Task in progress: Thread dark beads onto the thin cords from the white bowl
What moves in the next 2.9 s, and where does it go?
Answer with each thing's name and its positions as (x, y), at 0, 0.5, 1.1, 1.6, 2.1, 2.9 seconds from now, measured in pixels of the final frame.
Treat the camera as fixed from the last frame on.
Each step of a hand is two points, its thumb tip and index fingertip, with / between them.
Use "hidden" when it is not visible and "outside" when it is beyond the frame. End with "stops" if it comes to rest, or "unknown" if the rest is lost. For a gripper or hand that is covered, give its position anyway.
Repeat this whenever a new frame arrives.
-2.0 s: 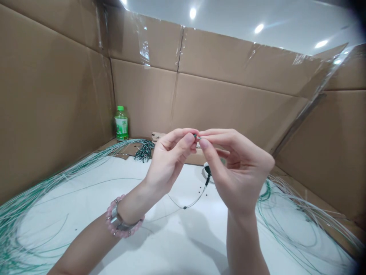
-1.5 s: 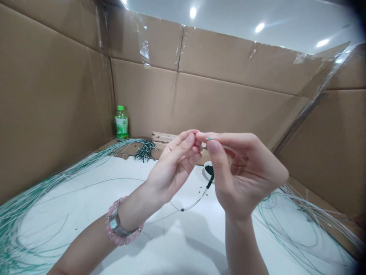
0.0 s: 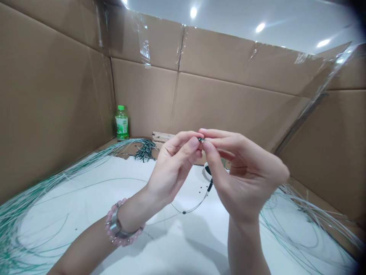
thin cords strung with dark beads: (210, 186) (208, 178) (210, 184) (202, 185) (202, 185) (204, 179)

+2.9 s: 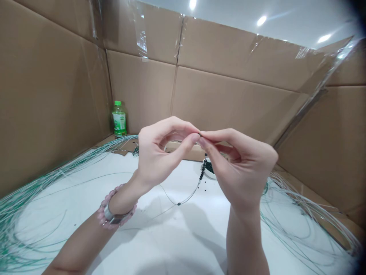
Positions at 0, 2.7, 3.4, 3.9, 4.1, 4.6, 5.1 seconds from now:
thin cords strung with dark beads: (202, 173) (254, 173) (224, 182) (219, 171) (217, 170) (235, 162) (240, 164)
right hand: (202, 141)/(198, 139) (263, 130)/(254, 137) (213, 148)/(225, 166) (206, 142)/(207, 148) (204, 142)/(206, 146) (231, 130)/(234, 135) (237, 128)/(242, 135)

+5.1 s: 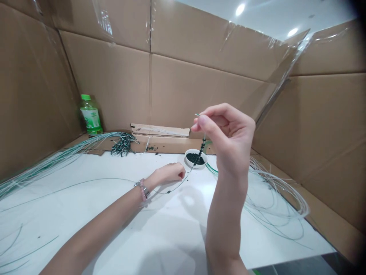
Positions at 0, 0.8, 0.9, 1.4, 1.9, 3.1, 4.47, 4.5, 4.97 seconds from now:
thin cords strung with dark beads: (201, 152) (181, 166) (175, 170) (173, 176) (175, 176) (172, 170) (160, 171) (159, 172) (164, 170)
small dark bead: hidden (163, 116) (166, 121) (165, 122) (166, 124) (165, 122) (159, 120) (159, 119) (162, 122)
left hand: (183, 180)/(181, 181) (163, 114)/(155, 115) (166, 115)/(157, 112) (168, 121)/(153, 104) (167, 123)/(150, 102) (171, 122)/(144, 103) (164, 126)/(132, 105) (164, 126)/(131, 105) (167, 135)/(136, 106)
right hand: (198, 116)/(200, 123) (181, 120)/(179, 125) (175, 124)/(172, 129) (172, 131)/(171, 131) (174, 135)/(171, 133) (172, 131)/(166, 130) (175, 130)/(164, 132) (175, 131)/(165, 132) (177, 130)/(162, 134)

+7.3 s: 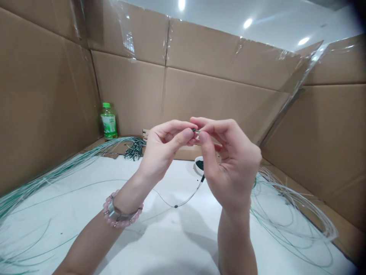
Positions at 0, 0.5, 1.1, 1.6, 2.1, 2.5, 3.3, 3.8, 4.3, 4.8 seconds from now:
thin cords strung with dark beads: (203, 178) (201, 178) (200, 179) (201, 181) (202, 175) (198, 172) (194, 175) (195, 176) (192, 173) (192, 173)
left hand: (199, 132)/(197, 130) (200, 133)/(198, 131) (201, 132)/(198, 130) (199, 135)/(197, 132) (199, 134)/(199, 132) (194, 131)/(197, 129) (193, 132)/(194, 131) (193, 136)/(197, 132) (192, 132)/(188, 125) (194, 130)/(183, 127)
right hand: (202, 137)/(198, 137) (202, 138)/(197, 137) (201, 137)/(197, 137) (203, 138)/(199, 137) (202, 139)/(196, 136) (200, 133)/(197, 135) (195, 130)/(195, 134) (194, 131)/(197, 132) (193, 131)/(195, 133) (192, 135)/(194, 132)

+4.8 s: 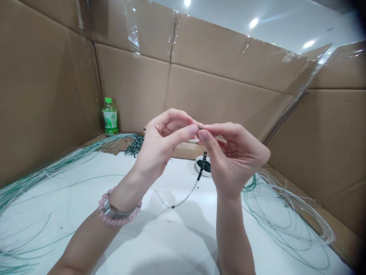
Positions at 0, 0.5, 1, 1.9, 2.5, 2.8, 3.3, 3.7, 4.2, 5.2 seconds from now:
thin cords strung with dark beads: (201, 172) (195, 175) (198, 175) (198, 170) (195, 170) (195, 166) (203, 166) (220, 168) (221, 171) (204, 171)
left hand: (204, 128)/(192, 125) (201, 127)/(181, 122) (204, 129)/(182, 125) (199, 127)/(184, 118) (202, 135)/(190, 122) (200, 132)/(187, 124) (202, 136)/(198, 133) (201, 187)/(197, 184) (207, 166)/(204, 169) (204, 122)/(201, 127)
right hand: (200, 134)/(205, 130) (207, 135)/(206, 135) (208, 137)/(205, 139) (203, 136)/(204, 129) (197, 136)/(197, 137) (196, 149)/(196, 148) (202, 140)/(208, 138) (218, 127)/(216, 131) (224, 129)/(223, 135) (206, 132)/(204, 134)

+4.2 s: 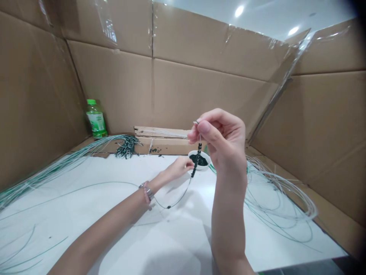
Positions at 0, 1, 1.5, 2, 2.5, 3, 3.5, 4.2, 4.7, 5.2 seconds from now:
thin cords strung with dark beads: (196, 163) (177, 166) (177, 166) (177, 165) (178, 164) (177, 163) (180, 163) (176, 165) (170, 163) (170, 164)
small dark bead: hidden (170, 120) (170, 122) (170, 123) (172, 123) (174, 124) (175, 124) (176, 123) stops
left hand: (197, 160)/(194, 164) (171, 116)/(173, 121) (171, 116)/(173, 122) (170, 115)/(172, 123) (172, 118)/(175, 126) (173, 122)/(175, 126) (174, 120)/(174, 127) (178, 124)/(176, 126) stops
right hand: (195, 121)/(196, 127) (178, 126)/(174, 128) (176, 127)/(175, 128) (176, 128)/(174, 127) (176, 131)/(175, 128) (174, 129)/(174, 131) (178, 124)/(178, 129) (187, 126)/(184, 130) (186, 133)/(182, 139) (187, 134)/(184, 139)

